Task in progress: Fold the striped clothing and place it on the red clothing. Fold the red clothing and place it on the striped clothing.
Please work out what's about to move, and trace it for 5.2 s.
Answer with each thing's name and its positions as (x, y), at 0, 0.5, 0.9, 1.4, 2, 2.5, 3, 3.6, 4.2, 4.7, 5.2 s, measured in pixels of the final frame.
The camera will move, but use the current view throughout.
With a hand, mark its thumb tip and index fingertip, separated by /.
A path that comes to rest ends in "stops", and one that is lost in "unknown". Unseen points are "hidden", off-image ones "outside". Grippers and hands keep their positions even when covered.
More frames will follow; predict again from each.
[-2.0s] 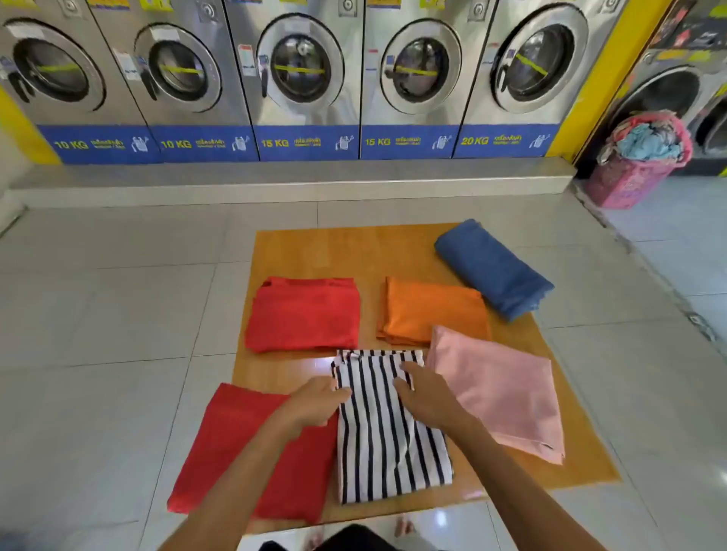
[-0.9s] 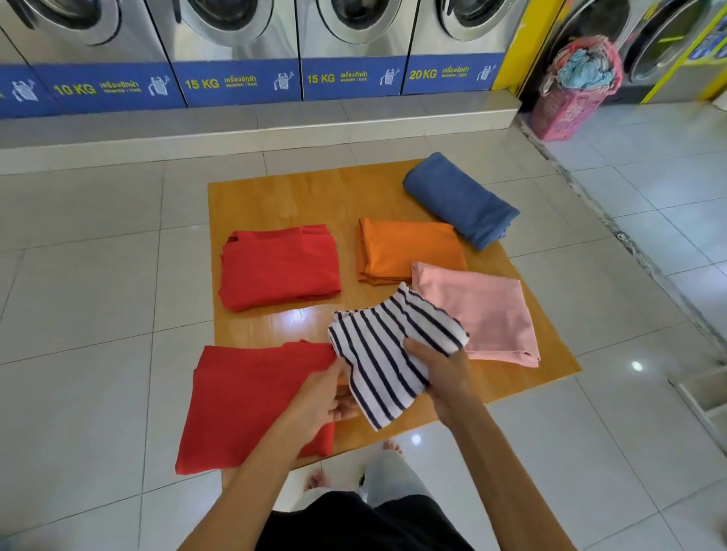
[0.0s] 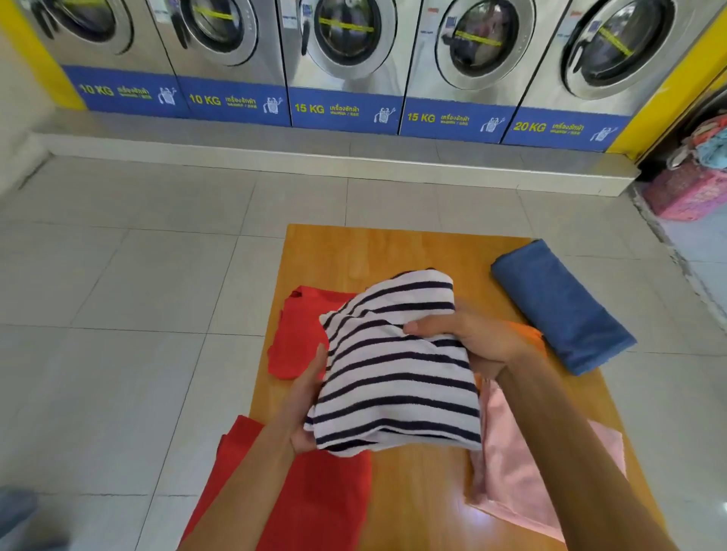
black-and-white striped garment: (395, 366) (359, 271) (339, 237) (337, 245) stops
folded red garment: (300, 332) (300, 332) (300, 332) (300, 332) (300, 332) (300, 332) (300, 332) (329, 313) stops
folded red garment: (301, 500) (301, 500) (301, 500) (301, 500) (301, 500) (294, 500) (315, 482) (313, 488) (313, 482) (314, 477) (316, 399)
left hand: (335, 338)/(379, 371) (317, 264)/(324, 277) (306, 217)/(305, 223) (297, 228)/(290, 231) (276, 389)/(272, 369) (244, 469)/(228, 483) (262, 427)/(234, 428) (308, 333)/(298, 311) (260, 457)/(248, 472) (262, 445)/(265, 463) (262, 376)/(261, 389)
right hand: (404, 331)/(391, 310) (379, 238)/(371, 227) (364, 222)/(373, 222) (362, 235)/(375, 240) (380, 396)/(378, 395) (338, 496)/(358, 512) (378, 420)/(397, 419) (353, 331)/(379, 311) (385, 418)/(396, 452) (350, 443)/(350, 445) (354, 378)/(365, 381)

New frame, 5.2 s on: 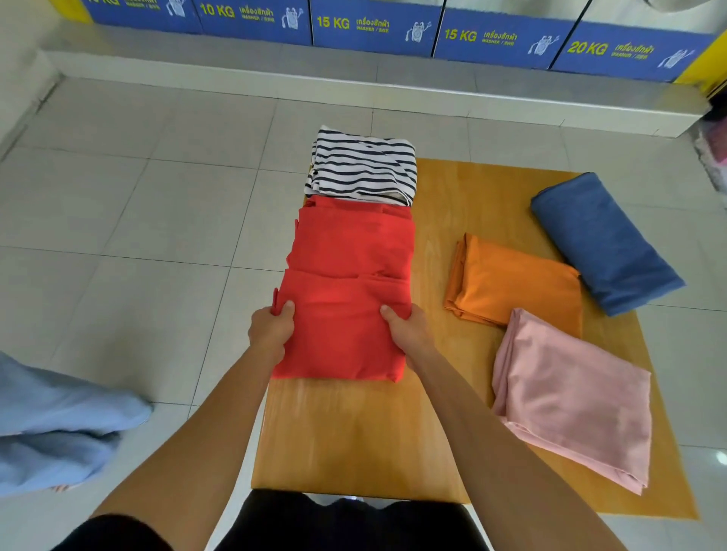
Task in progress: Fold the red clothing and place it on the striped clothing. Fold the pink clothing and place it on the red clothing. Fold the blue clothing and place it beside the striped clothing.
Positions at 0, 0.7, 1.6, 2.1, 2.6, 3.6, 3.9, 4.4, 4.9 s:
folded pink garment: (574, 398) (574, 398) (561, 396) (515, 425) (351, 434) (329, 432) (345, 409) stops
left hand: (290, 299)/(289, 313) (323, 344)/(329, 321) (554, 368)/(516, 369) (514, 406)/(490, 412) (319, 420)/(309, 434) (285, 392)/(250, 374) (374, 335)/(368, 324) (518, 243)/(518, 244) (579, 195)/(553, 169)
right hand: (381, 307)/(391, 312) (417, 356)/(418, 349) (662, 421)/(668, 427) (583, 408)/(579, 416) (405, 403)/(404, 392) (390, 404)/(409, 391) (432, 349)/(432, 346) (587, 265)/(580, 270) (646, 257)/(666, 274)

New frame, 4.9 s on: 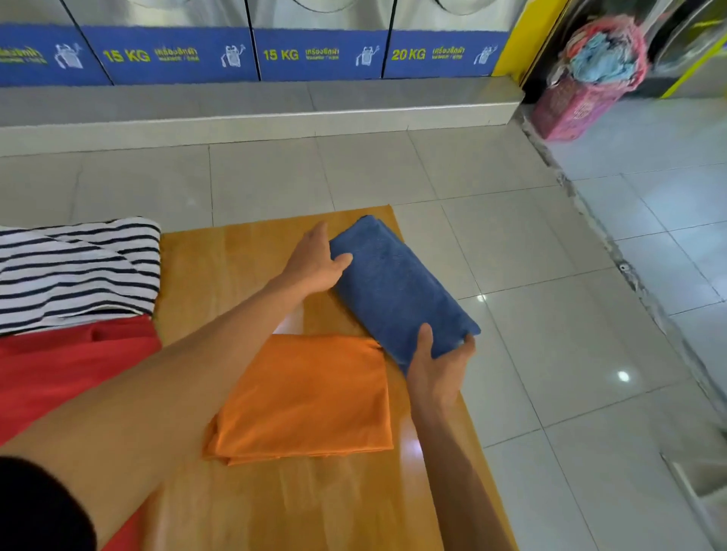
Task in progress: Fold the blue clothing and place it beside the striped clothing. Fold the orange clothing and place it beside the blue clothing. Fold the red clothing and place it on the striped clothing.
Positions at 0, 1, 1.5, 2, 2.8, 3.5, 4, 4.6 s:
folded blue garment: (400, 291) (244, 224) (246, 239) stops
folded orange garment: (304, 396) (304, 396) (304, 396) (311, 394) (241, 328) stops
left hand: (349, 253)/(320, 223) (181, 212)/(179, 238) (190, 255)/(142, 253) (245, 369)/(237, 388) (162, 329)/(159, 338) (6, 550)/(31, 515) outside outside
right hand: (428, 320)/(462, 324) (291, 201)/(300, 205) (289, 225)/(308, 225) (349, 370)/(370, 380) (280, 300)/(296, 305) (189, 502)/(211, 469) outside (19, 472)/(48, 440)

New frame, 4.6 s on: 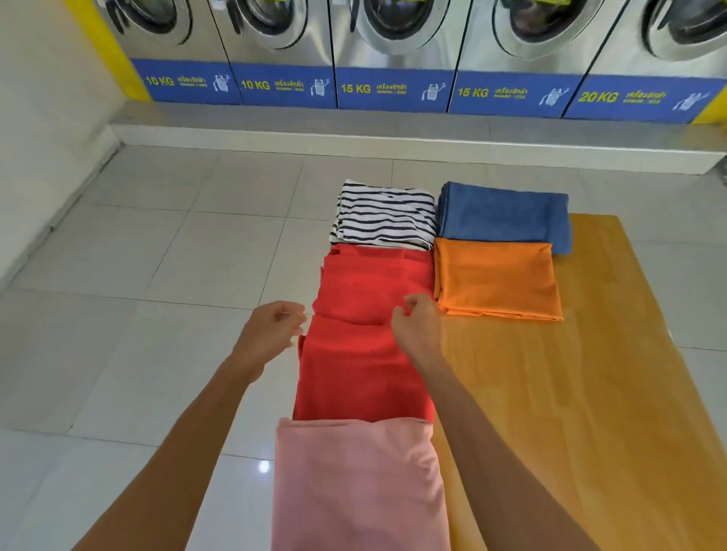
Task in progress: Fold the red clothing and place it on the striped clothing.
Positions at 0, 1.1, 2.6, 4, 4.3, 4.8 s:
folded red garment: (373, 284) (378, 286) (383, 189) (381, 196) stops
folded red garment: (361, 371) (361, 371) (361, 371) (361, 371) (368, 361) (365, 338)
left hand: (302, 313)/(305, 309) (349, 260)/(330, 273) (348, 151)/(349, 165) (322, 256)/(314, 260) (323, 319)/(308, 355) (328, 312)/(329, 324)
right hand: (398, 310)/(404, 301) (412, 264)/(419, 283) (421, 172)/(422, 177) (432, 261)/(444, 258) (430, 354)/(441, 369) (413, 317)/(414, 324)

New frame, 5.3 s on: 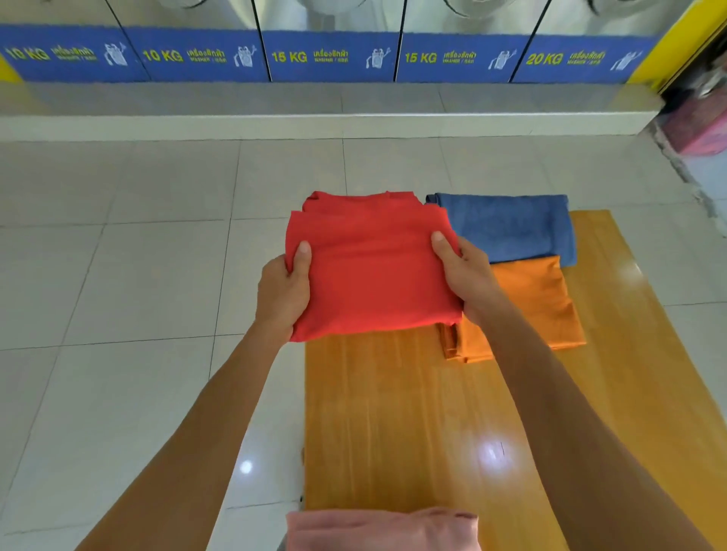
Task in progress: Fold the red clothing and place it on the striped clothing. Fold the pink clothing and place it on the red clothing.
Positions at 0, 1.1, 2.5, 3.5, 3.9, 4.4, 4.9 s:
folded red garment: (373, 273) (364, 227) (375, 252) stops
folded pink garment: (382, 532) hidden outside (380, 484) (380, 468) (389, 433) (381, 233)
left hand: (306, 238)/(314, 266) (320, 215)/(304, 220) outside (323, 486)/(320, 507) (320, 470)/(324, 472) (345, 439)/(342, 431) (323, 223)/(322, 223)
right hand: (434, 230)/(427, 238) (416, 202)/(422, 216) (456, 533)/outside (433, 469)/(448, 476) (433, 459)/(448, 444) (436, 422)/(456, 419) (434, 207)/(449, 210)

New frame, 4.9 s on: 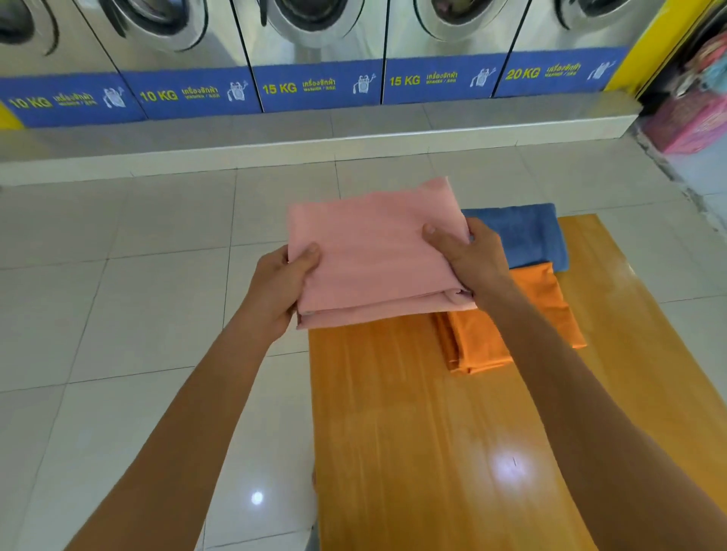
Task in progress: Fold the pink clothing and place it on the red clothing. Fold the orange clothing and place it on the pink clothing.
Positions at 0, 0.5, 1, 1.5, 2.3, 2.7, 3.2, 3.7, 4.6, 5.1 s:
folded pink garment: (377, 252) (361, 233) (364, 237) (363, 232) (365, 238) stops
folded orange garment: (505, 320) (505, 320) (505, 320) (505, 320) (505, 320) (505, 320) (505, 320) (495, 313) (428, 252) (366, 236)
left hand: (320, 247)/(320, 247) (323, 229)/(318, 234) (329, 235)/(315, 237) (365, 273)/(362, 252) (349, 229)/(352, 229) (355, 229)/(339, 206) (350, 224)/(336, 206) (443, 296)/(437, 311) (366, 209)/(354, 212) (310, 212)/(302, 226)
right hand: (425, 225)/(440, 227) (394, 208)/(409, 215) (400, 212)/(420, 218) (413, 260)/(415, 245) (437, 215)/(425, 213) (376, 216)/(383, 199) (381, 219)/(387, 206) (539, 280)/(555, 278) (485, 207)/(480, 210) (403, 202)/(413, 212)

